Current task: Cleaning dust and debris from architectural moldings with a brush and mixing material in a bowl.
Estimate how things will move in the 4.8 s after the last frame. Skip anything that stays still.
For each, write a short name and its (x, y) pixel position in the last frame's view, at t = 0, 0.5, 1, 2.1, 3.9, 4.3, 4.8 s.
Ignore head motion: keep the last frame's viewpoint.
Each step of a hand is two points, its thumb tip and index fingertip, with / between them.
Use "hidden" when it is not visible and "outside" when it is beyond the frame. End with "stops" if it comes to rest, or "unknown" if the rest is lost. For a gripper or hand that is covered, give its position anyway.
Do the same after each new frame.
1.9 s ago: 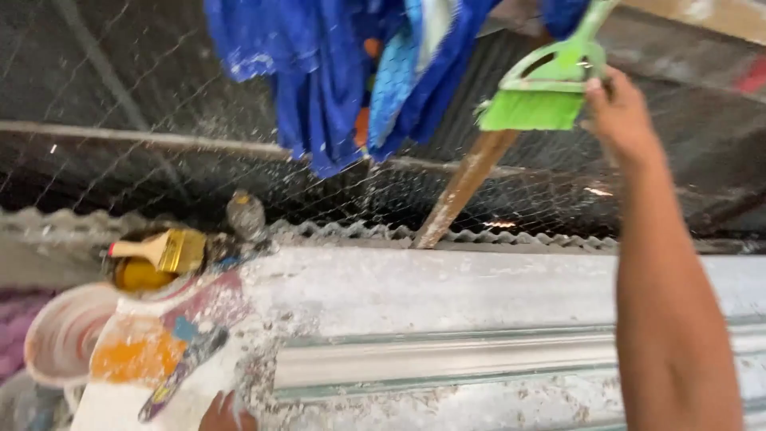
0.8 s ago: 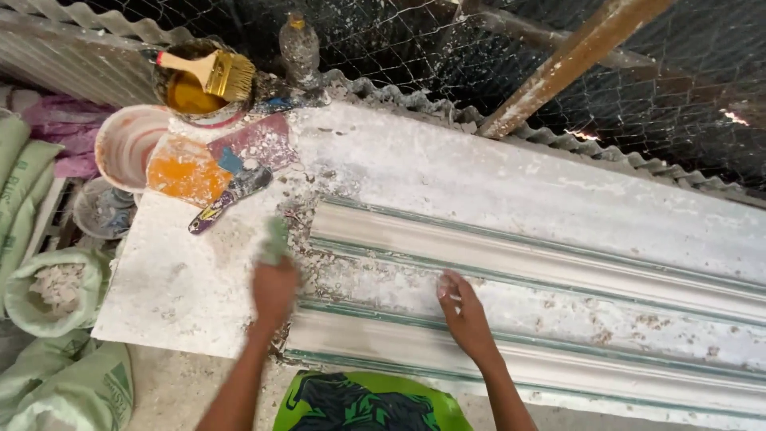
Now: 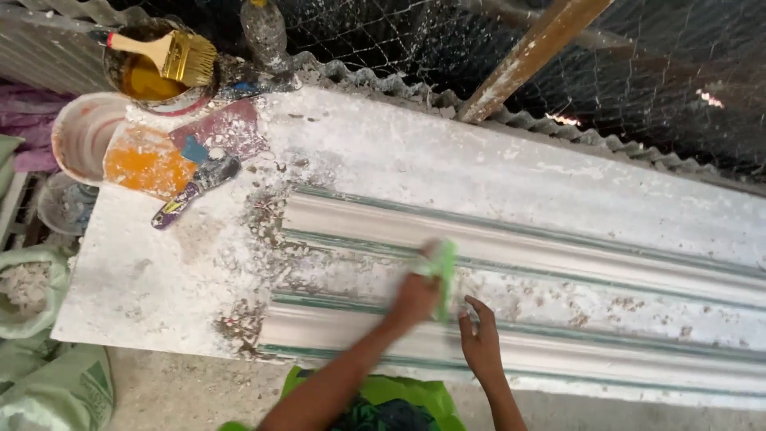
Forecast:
green hand brush: (442, 275) (452, 224) (571, 208) (271, 297) (617, 387) (552, 307) (431, 273)
left hand: (426, 270)/(423, 255) (443, 202)/(432, 181) (539, 219)/(543, 192) (313, 298)/(314, 310) (579, 376)/(579, 364) (539, 310)/(530, 303) (444, 282)/(433, 270)
right hand: (467, 315)/(470, 299) (548, 299)/(544, 283) (591, 297)/(586, 282) (543, 332)/(545, 318) (659, 383)/(648, 354) (647, 342)/(643, 320) (656, 333)/(655, 312)

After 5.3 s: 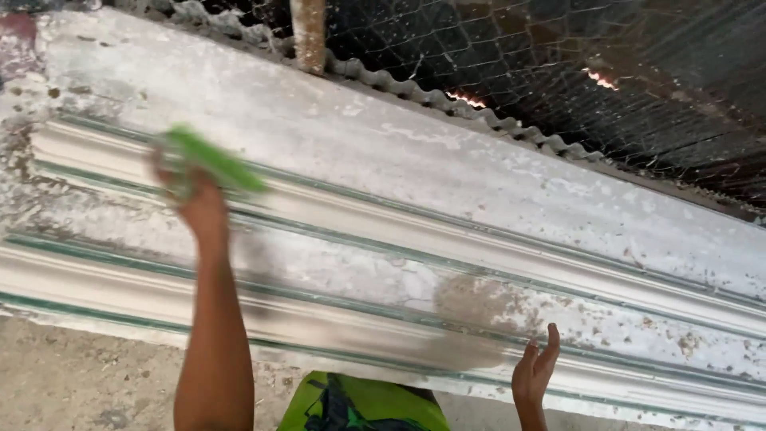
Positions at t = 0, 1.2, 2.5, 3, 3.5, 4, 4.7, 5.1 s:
green hand brush: (206, 165) (417, 147) (559, 323) (549, 353) (526, 385) outside (519, 298) (611, 334)
left hand: (264, 204)/(258, 186) (446, 152)/(437, 142) (533, 300)/(525, 293) (515, 335)/(515, 324) (507, 401)/(498, 391) (605, 428)/(592, 419) (517, 312)/(511, 310) (574, 333)/(573, 321)
right hand: (534, 339)/(551, 320) (611, 257)/(610, 240) (599, 323)/(604, 311) (587, 343)/(586, 325) (644, 412)/(644, 390) (688, 421)/(681, 393) (691, 361)/(686, 337) (709, 366)/(704, 343)

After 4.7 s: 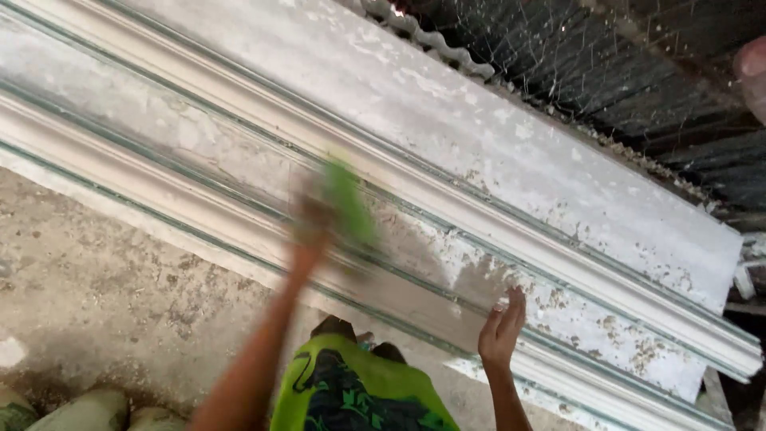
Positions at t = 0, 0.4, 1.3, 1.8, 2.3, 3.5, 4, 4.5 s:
green hand brush: (341, 210) (450, 284) (389, 253) (388, 208) (335, 120) (482, 182) (376, 181) (369, 205)
left hand: (332, 224)/(329, 220) (411, 273)/(416, 262) (374, 248)/(364, 224) (382, 219)/(380, 220) (365, 140)/(355, 142) (496, 219)/(498, 206) (410, 196)/(404, 196) (397, 225)/(388, 216)
right hand: (497, 314)/(510, 291) (510, 320)/(523, 299) (517, 311)/(532, 297) (519, 311)/(534, 297) (543, 288)/(585, 278) (665, 285)/(663, 266) (668, 310)/(670, 288) (624, 341)/(632, 325)

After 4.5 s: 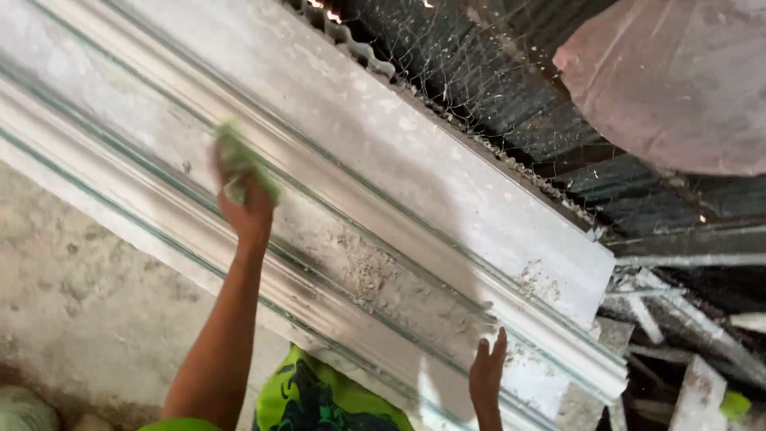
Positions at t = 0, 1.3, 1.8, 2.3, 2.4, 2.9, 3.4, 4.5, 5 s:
green hand brush: (244, 165) (406, 331) (400, 323) outside (415, 420) (444, 428) outside (338, 318) (349, 254)
left hand: (272, 190)/(267, 182) (378, 312)/(383, 311) (236, 269)/(220, 240) outside outside/(422, 430) outside/(439, 427) outside (367, 343)/(357, 330) (373, 310)/(373, 300)
right hand: (484, 335)/(500, 324) (474, 395)/(481, 374) (464, 413)/(471, 384) outside outside outside outside outside (588, 411)/(587, 396)

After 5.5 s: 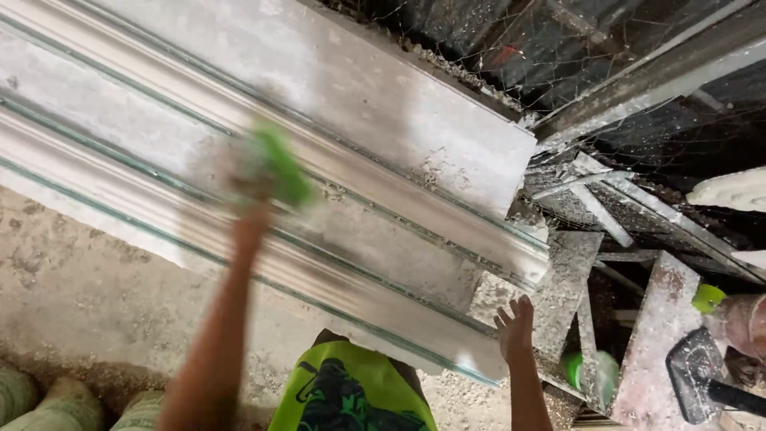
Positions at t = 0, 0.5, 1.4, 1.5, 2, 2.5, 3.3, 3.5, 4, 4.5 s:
green hand brush: (275, 168) (354, 201) (504, 323) (451, 272) (381, 326) (428, 353) (320, 152) (509, 253) outside (450, 168)
left hand: (278, 197)/(269, 205) (355, 217)/(341, 199) (492, 312)/(483, 301) (475, 298)/(457, 277) (415, 340)/(388, 318) (417, 362)/(391, 329) (342, 193)/(347, 185) (492, 258)/(493, 250) outside (465, 192)/(457, 172)
right hand: (521, 301)/(525, 292) (538, 297)/(529, 296) (540, 319)/(525, 309) (544, 322)/(529, 311) (501, 288)/(488, 279) (477, 272)/(471, 272) (546, 288)/(548, 287) (558, 254)/(550, 253) (562, 240)/(551, 236) (570, 238)/(559, 235)

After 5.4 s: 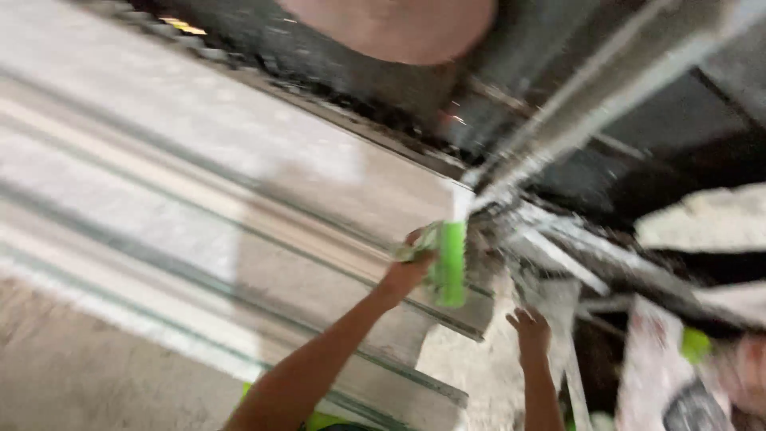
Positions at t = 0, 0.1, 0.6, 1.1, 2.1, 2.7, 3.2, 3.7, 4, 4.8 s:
green hand brush: (443, 260) (388, 280) (260, 279) (303, 149) (512, 200) (302, 229) (480, 314) (334, 233) (478, 295) outside
left hand: (431, 248)/(427, 227) (375, 270)/(374, 258) (227, 272)/(219, 248) (300, 160)/(300, 165) (484, 223)/(475, 225) (289, 229)/(271, 212) (456, 313)/(459, 299) (358, 251)/(352, 247) (458, 291)/(456, 292) outside
right hand: (522, 309)/(524, 303) (515, 307)/(508, 308) (390, 288)/(395, 275) (381, 285)/(378, 278) (497, 239)/(496, 241) (481, 236)/(480, 241) (498, 314)/(494, 311) (519, 327)/(514, 332) (521, 306)/(531, 302) outside

